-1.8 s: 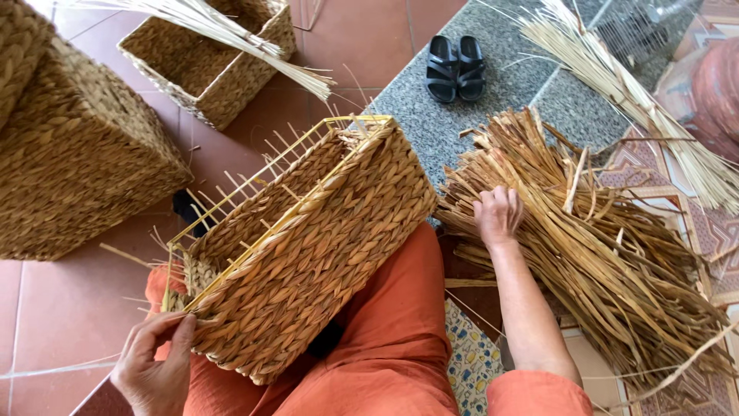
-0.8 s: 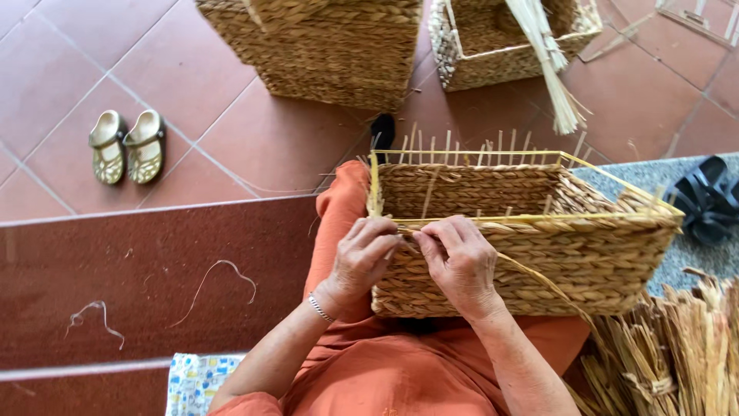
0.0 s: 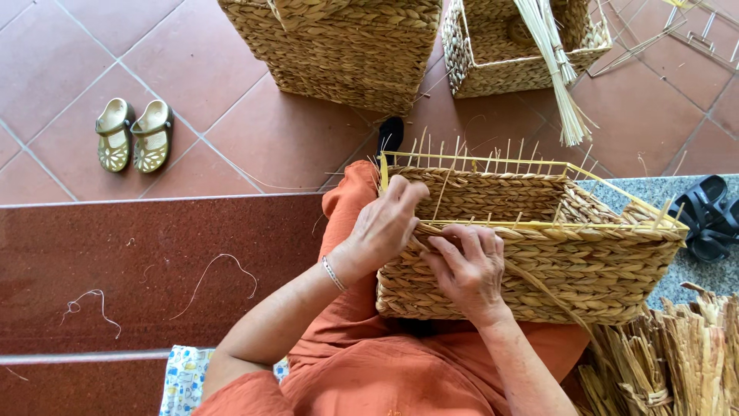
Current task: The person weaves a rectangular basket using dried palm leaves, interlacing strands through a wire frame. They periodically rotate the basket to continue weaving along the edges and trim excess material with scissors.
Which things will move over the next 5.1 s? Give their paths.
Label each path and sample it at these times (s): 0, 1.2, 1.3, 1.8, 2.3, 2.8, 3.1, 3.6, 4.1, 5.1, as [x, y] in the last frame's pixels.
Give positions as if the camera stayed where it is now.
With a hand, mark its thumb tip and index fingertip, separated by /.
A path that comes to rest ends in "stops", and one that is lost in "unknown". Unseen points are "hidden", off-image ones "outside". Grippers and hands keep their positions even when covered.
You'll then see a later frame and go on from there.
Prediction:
unfinished woven basket with yellow wire frame: [522, 240] [527, 246] [528, 246] [500, 243] [485, 244] [478, 243] [475, 242] [468, 241] [466, 243] [457, 235]
long dried palm leaf strand: [520, 273] [525, 301] [526, 297] [475, 316] [468, 315] [464, 318] [462, 316] [455, 313] [454, 314] [443, 309]
left hand: [413, 218]/[418, 195] [433, 236]/[432, 228] [431, 229]/[432, 225] [409, 225]/[412, 216] [393, 222]/[392, 213] [386, 222]/[385, 212] [383, 222]/[381, 213] [379, 219]/[376, 210] [378, 217]/[374, 210] [365, 214]/[366, 205]
right hand: [422, 253]/[434, 239] [442, 252]/[445, 244] [442, 255]/[447, 246] [508, 338]/[506, 340] [609, 345]/[609, 346] [634, 337]/[644, 338] [638, 341]/[651, 343] [657, 332]/[669, 333] [623, 312]/[630, 314] [679, 320]/[683, 321]

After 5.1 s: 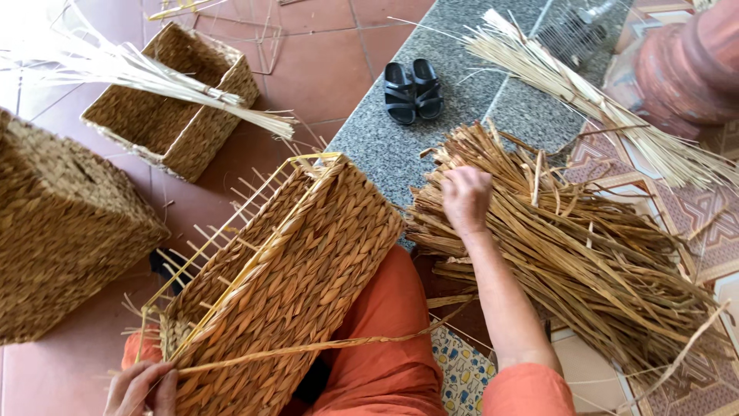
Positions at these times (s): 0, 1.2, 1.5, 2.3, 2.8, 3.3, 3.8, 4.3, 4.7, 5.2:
unfinished woven basket with yellow wire frame: [275, 287] [279, 289] [282, 289] [279, 291] [281, 289] [279, 292] [280, 291] [279, 289] [287, 288] [261, 278]
long dried palm leaf strand: [323, 346] [325, 349] [325, 345] [321, 344] [321, 339] [325, 345] [321, 348] [320, 344] [318, 338] [292, 329]
long dried palm leaf strand: hidden hidden hidden [536, 223] [575, 164] [538, 201] [528, 230] [525, 218] [487, 191] [284, 293]
left hand: [173, 370]/[165, 364] [169, 373]/[162, 375] [176, 372]/[167, 369] [174, 374]/[165, 368] [180, 366]/[172, 360] [174, 372]/[168, 370] [170, 377]/[163, 377] [173, 373]/[166, 369] [181, 364]/[174, 359] [190, 365]/[179, 359]
right hand: [445, 178]/[447, 177] [483, 183]/[483, 185] [466, 182]/[469, 179] [456, 169]/[458, 170] [512, 93]/[517, 100] [541, 146]/[534, 147] [449, 171]/[450, 166] [454, 165]/[452, 167] [396, 140]/[392, 136] [207, 333]/[205, 326]

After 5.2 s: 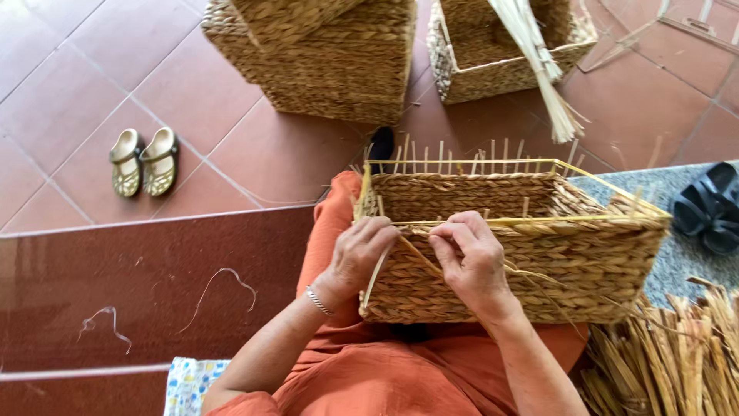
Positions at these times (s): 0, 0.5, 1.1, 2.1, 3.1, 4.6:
long dried palm leaf strand: [520, 273] [523, 263] [514, 260] [536, 259] [552, 276] hidden
left hand: [392, 239]/[395, 231] [394, 245]/[396, 237] [401, 225]/[411, 214] [410, 233]/[412, 231] [424, 248]/[437, 230] [444, 221]/[455, 216]
right hand: [432, 236]/[437, 231] [408, 227]/[416, 229] [437, 261]/[442, 253] [442, 233]/[466, 244] [457, 237]/[456, 228] [466, 256]/[473, 258]

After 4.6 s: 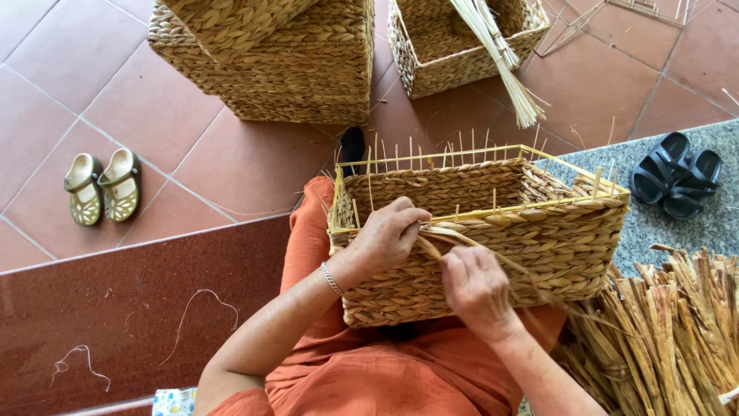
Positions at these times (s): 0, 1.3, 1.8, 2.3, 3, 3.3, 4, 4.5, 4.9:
left hand: [417, 224]/[427, 218] [427, 221]/[423, 215] [415, 223]/[425, 217] [438, 221]/[450, 210] [451, 228]/[449, 222] [441, 225]/[437, 224] [446, 217]/[444, 216] [446, 216]/[442, 219] [450, 228]/[447, 227]
right hand: [443, 256]/[449, 257] [475, 253]/[477, 250] [596, 245]/[593, 251] [466, 255]/[470, 246] [464, 222]/[473, 220] [459, 231]/[477, 237] [516, 256]/[528, 250] [541, 304]/[545, 294] [514, 271]/[523, 265]

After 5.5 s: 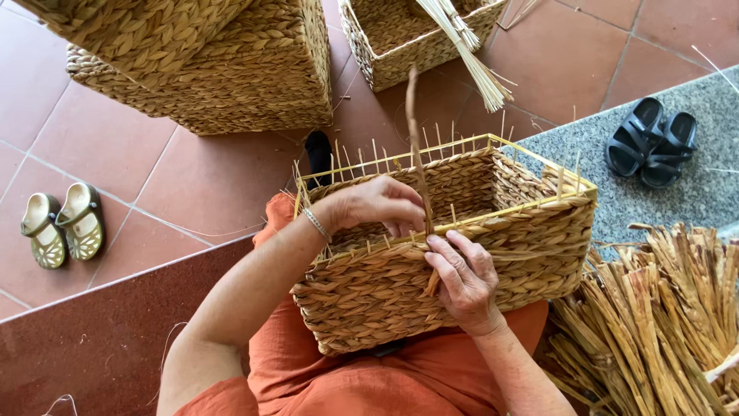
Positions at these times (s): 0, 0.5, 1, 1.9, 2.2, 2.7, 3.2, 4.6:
left hand: [418, 215]/[423, 217] [418, 237]/[431, 231] [391, 188]/[387, 193] [435, 213]/[429, 217] [449, 214]/[448, 210] [460, 210]/[462, 207] [463, 220]/[450, 223] [311, 237]/[314, 234]
right hand: [437, 257]/[432, 251] [428, 254]/[430, 245] [446, 247]/[452, 239] [428, 246]/[428, 241] [429, 249]/[433, 250] [460, 236]/[464, 220] [453, 235]/[458, 226] [465, 183]/[464, 183]

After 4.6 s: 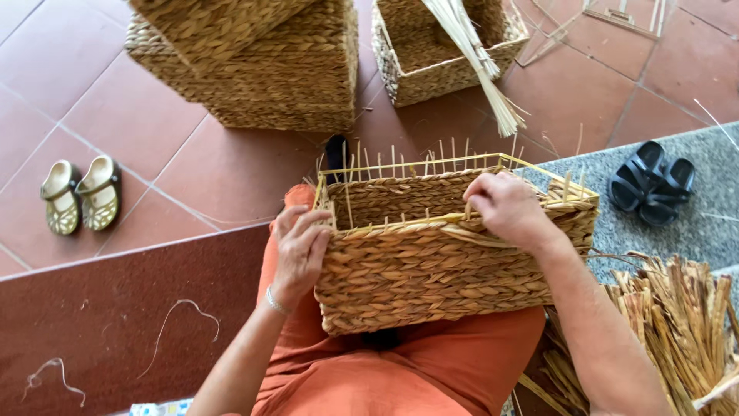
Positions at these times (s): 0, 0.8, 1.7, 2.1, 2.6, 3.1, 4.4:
unfinished woven basket with yellow wire frame: [453, 243] [422, 246] [422, 242] [426, 239] [430, 238] [428, 241] [421, 239]
left hand: [326, 231]/[329, 230] [308, 195]/[307, 198] [301, 181]/[292, 165] [434, 203]/[428, 198] [439, 224]/[451, 204] [430, 216]/[436, 213] [465, 215]/[464, 202]
right hand: [473, 196]/[472, 197] [446, 234]/[443, 230] [614, 283]/[622, 286] [470, 246]/[477, 236] [459, 216]/[466, 210] [465, 208]/[482, 215] [487, 212]/[493, 209]

